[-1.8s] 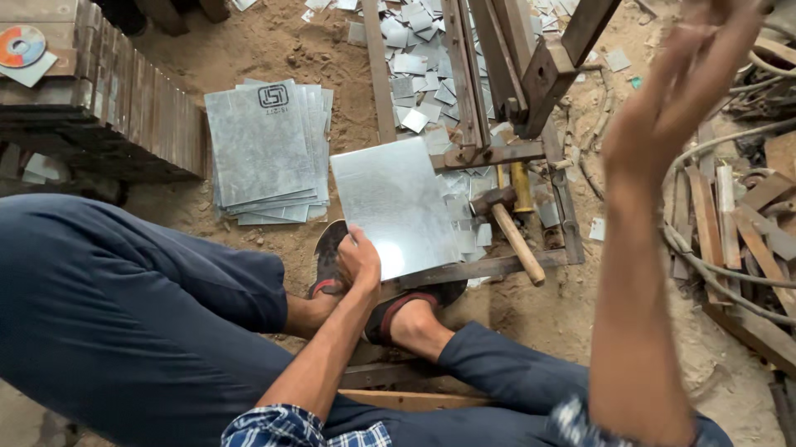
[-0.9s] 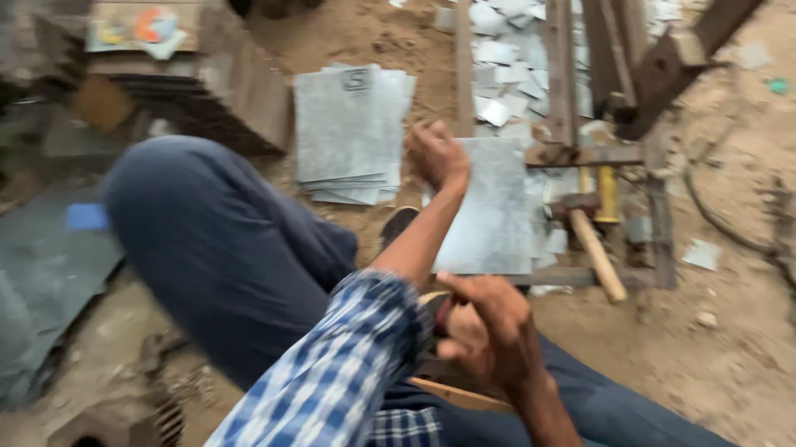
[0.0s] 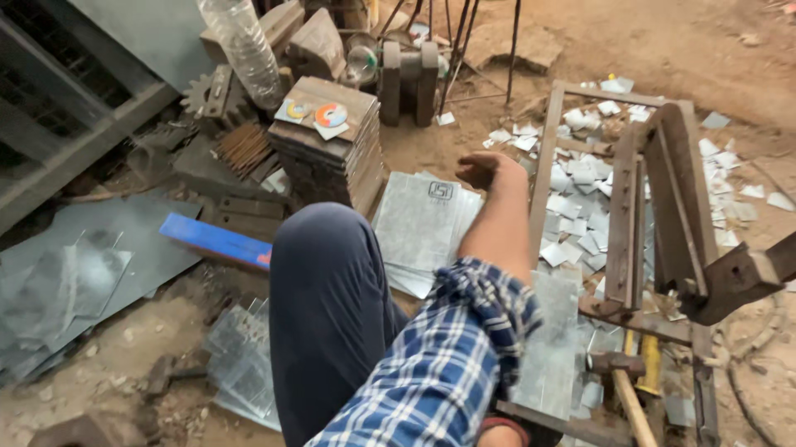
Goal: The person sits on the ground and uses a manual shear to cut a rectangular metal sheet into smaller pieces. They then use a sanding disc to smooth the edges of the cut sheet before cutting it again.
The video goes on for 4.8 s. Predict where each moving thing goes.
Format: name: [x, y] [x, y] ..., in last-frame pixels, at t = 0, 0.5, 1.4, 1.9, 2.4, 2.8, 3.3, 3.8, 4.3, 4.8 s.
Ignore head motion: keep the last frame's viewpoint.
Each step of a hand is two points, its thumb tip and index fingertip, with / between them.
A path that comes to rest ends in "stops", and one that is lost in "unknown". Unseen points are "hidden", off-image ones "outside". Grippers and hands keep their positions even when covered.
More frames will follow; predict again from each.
orange-labelled sanding disc: [330, 115] [330, 115] [330, 115] [330, 115] [336, 121] [340, 66] [511, 381] [551, 392] [563, 393] [580, 402]
small square metal piece: [331, 129] [331, 129] [331, 129] [331, 129] [344, 129] [348, 90] [512, 378] [476, 326] [475, 368] [488, 363]
left hand: [448, 155]/[460, 160] outside outside [451, 269]/[477, 213] [324, 150]/[344, 124] [349, 76]/[348, 77] [504, 357]/[513, 357] [478, 325]/[479, 326] [473, 357]/[472, 349] [479, 366]/[480, 360]
right hand: [522, 387]/[533, 359] outside outside unknown

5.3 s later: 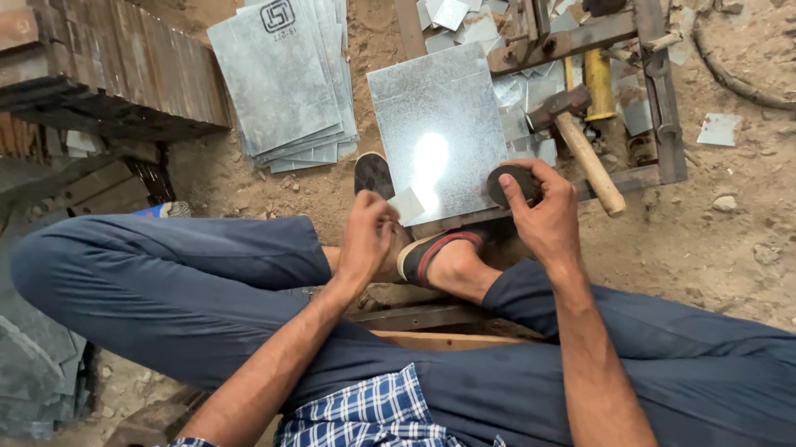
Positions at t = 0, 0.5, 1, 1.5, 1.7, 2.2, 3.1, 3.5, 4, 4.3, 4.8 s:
rectangular galvanized metal sheet: [439, 134] [439, 134] [439, 134] [439, 134] [439, 134] [439, 134] [439, 134] [439, 134] [439, 134] [439, 134] [433, 114]
orange-labelled sanding disc: [511, 186] [509, 197] [504, 177] [497, 183] [496, 181] [494, 181] [504, 180] [504, 181] [504, 181] [504, 177] [457, 192]
small square metal piece: [405, 206] [406, 209] [405, 190] [409, 189] [409, 189] [409, 188] [425, 193] [424, 193] [424, 193] [426, 193] [430, 196]
left hand: [392, 222]/[392, 213] [400, 211]/[397, 207] [397, 192]/[393, 183] [397, 190]/[388, 188] [396, 189]/[389, 186] [396, 191]/[389, 190] [412, 196]/[406, 196] [411, 196]/[405, 196] [411, 195]/[405, 195] [411, 183]/[405, 188] [427, 190]/[415, 197]
right hand: [501, 175]/[506, 166] [502, 186]/[512, 182] [499, 167]/[507, 161] [489, 172]/[499, 170] [488, 171]/[499, 171] [488, 172]/[499, 170] [500, 171]/[511, 172] [499, 171]/[510, 171] [500, 170]/[510, 172] [500, 166]/[511, 162] [452, 193]/[460, 194]

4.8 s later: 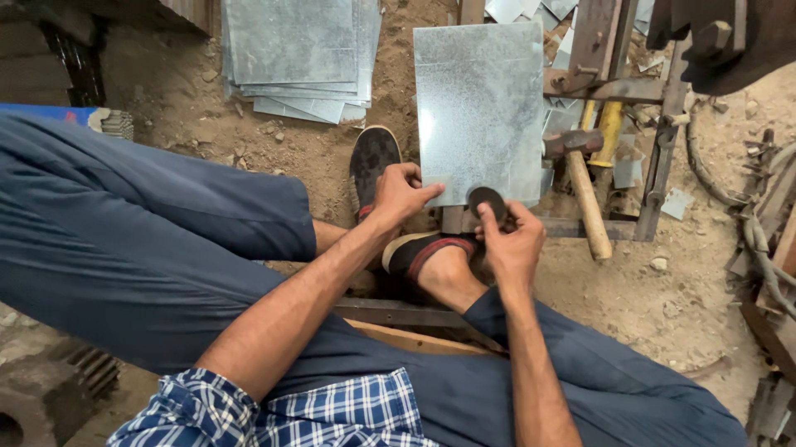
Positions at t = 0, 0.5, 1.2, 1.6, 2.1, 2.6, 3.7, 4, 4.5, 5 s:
orange-labelled sanding disc: [486, 205] [471, 216] [460, 200] [479, 207] [478, 206] [470, 201] [467, 202] [468, 201] [470, 193] [467, 174]
left hand: [440, 187]/[422, 189] [438, 187]/[424, 188] [440, 189]/[423, 190] [442, 188]/[422, 187] [441, 187]/[422, 188] [442, 186]/[423, 185] [442, 187]/[425, 183] [445, 186]/[431, 175] [444, 190]/[432, 182] [448, 188]/[434, 181]
right hand: [481, 204]/[485, 206] [457, 214]/[456, 206] [448, 217]/[442, 205] [483, 214]/[485, 185] [466, 205]/[477, 203] [462, 193]/[468, 193] [459, 188]/[468, 190] [460, 187]/[465, 178] [463, 183]/[468, 180] [463, 177]/[471, 186]

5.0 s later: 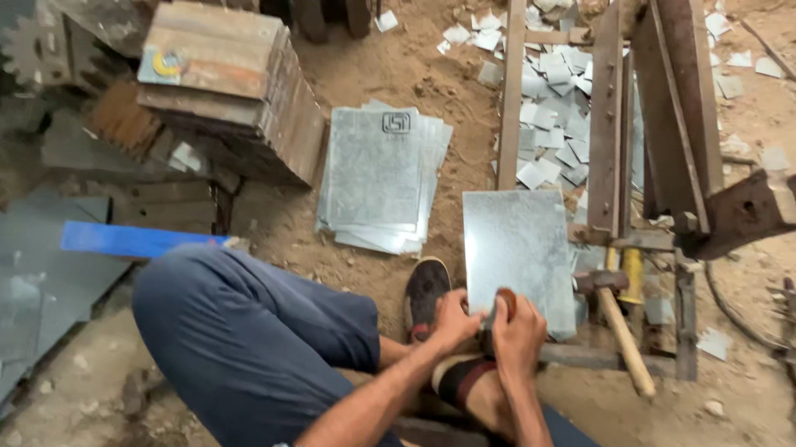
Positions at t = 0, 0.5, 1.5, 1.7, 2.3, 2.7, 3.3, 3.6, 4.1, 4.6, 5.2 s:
rectangular galvanized metal sheet: [519, 261] [519, 262] [517, 260] [518, 259] [484, 295] [518, 301] stops
orange-labelled sanding disc: [505, 303] [509, 335] [532, 293] [577, 268] [536, 337] [555, 347] [543, 345] [540, 348] [520, 328] [475, 286] [470, 290]
small square metal piece: [480, 317] [483, 317] [483, 319] [484, 317] [411, 305] [449, 280] [443, 279] [442, 277] [444, 280] [449, 281] [450, 283]
left hand: [488, 313]/[475, 306] [486, 312]/[475, 305] [487, 314]/[473, 308] [488, 312]/[478, 303] [424, 309]/[421, 304] [457, 281]/[453, 272] [449, 281]/[446, 273] [449, 279]/[445, 272] [452, 281]/[448, 271] stops
right hand: [501, 305]/[508, 313] [503, 319]/[511, 316] [529, 285]/[538, 287] [563, 260]/[580, 262] [528, 331]/[526, 324] [548, 342]/[545, 339] [535, 341]/[529, 339] [534, 344]/[528, 338] [512, 326]/[516, 324] [468, 280]/[480, 280] [461, 278]/[464, 272]

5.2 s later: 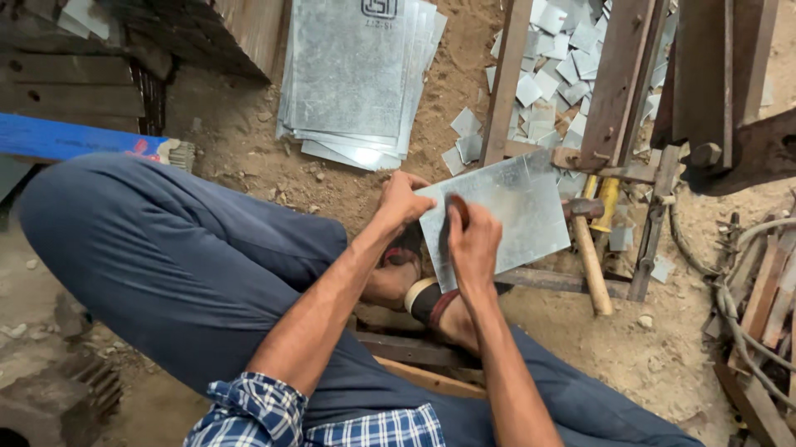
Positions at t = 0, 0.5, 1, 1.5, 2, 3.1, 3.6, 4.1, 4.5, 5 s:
rectangular galvanized metal sheet: [494, 220] [495, 221] [496, 221] [497, 220] [492, 220] [475, 214] [457, 210] [522, 219] [524, 217] [532, 221]
orange-labelled sanding disc: [456, 211] [449, 186] [455, 209] [453, 190] [520, 232] [542, 214] [521, 221] [586, 241] [593, 251] [561, 270]
small square metal piece: [428, 201] [426, 196] [429, 200] [430, 197] [426, 199] [401, 210] [392, 183] [466, 195] [447, 216] [457, 247]
left hand: [433, 203]/[428, 190] [435, 201]/[428, 187] [434, 201]/[429, 187] [439, 199]/[434, 185] [440, 196]/[438, 182] [404, 204]/[405, 208] [396, 180]/[390, 188] [467, 194]/[460, 200] [440, 214]/[435, 213] [450, 250]/[442, 245]
right hand: [448, 197]/[451, 191] [448, 190]/[455, 201] [449, 194]/[453, 192] [446, 189]/[452, 194] [511, 226]/[521, 223] [534, 210]/[550, 205] [515, 221]/[512, 215] [579, 242]/[583, 236] [584, 252]/[597, 244] [556, 270]/[563, 262]

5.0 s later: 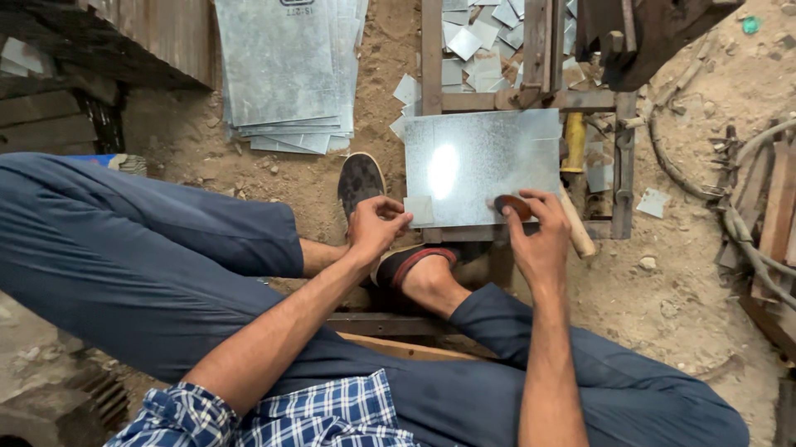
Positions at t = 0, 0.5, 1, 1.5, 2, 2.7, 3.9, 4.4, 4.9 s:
orange-labelled sanding disc: [514, 209] [497, 209] [497, 208] [497, 208] [499, 208] [452, 220] [448, 208] [448, 231] [444, 223]
small square metal piece: [418, 211] [423, 213] [423, 213] [424, 213] [424, 214] [427, 216] [429, 220] stops
left hand: [410, 216]/[403, 212] [413, 208]/[405, 204] [413, 209]/[406, 206] [412, 210]/[407, 208] [403, 197]/[407, 206] [428, 214]/[411, 217] stops
right hand: [508, 210]/[515, 200] [491, 208]/[499, 196] [489, 208]/[497, 197] [489, 209]/[497, 199] [492, 208]/[499, 198] [446, 222]/[450, 227] [441, 214]/[447, 210] [441, 218]/[447, 211] [439, 202]/[441, 201]

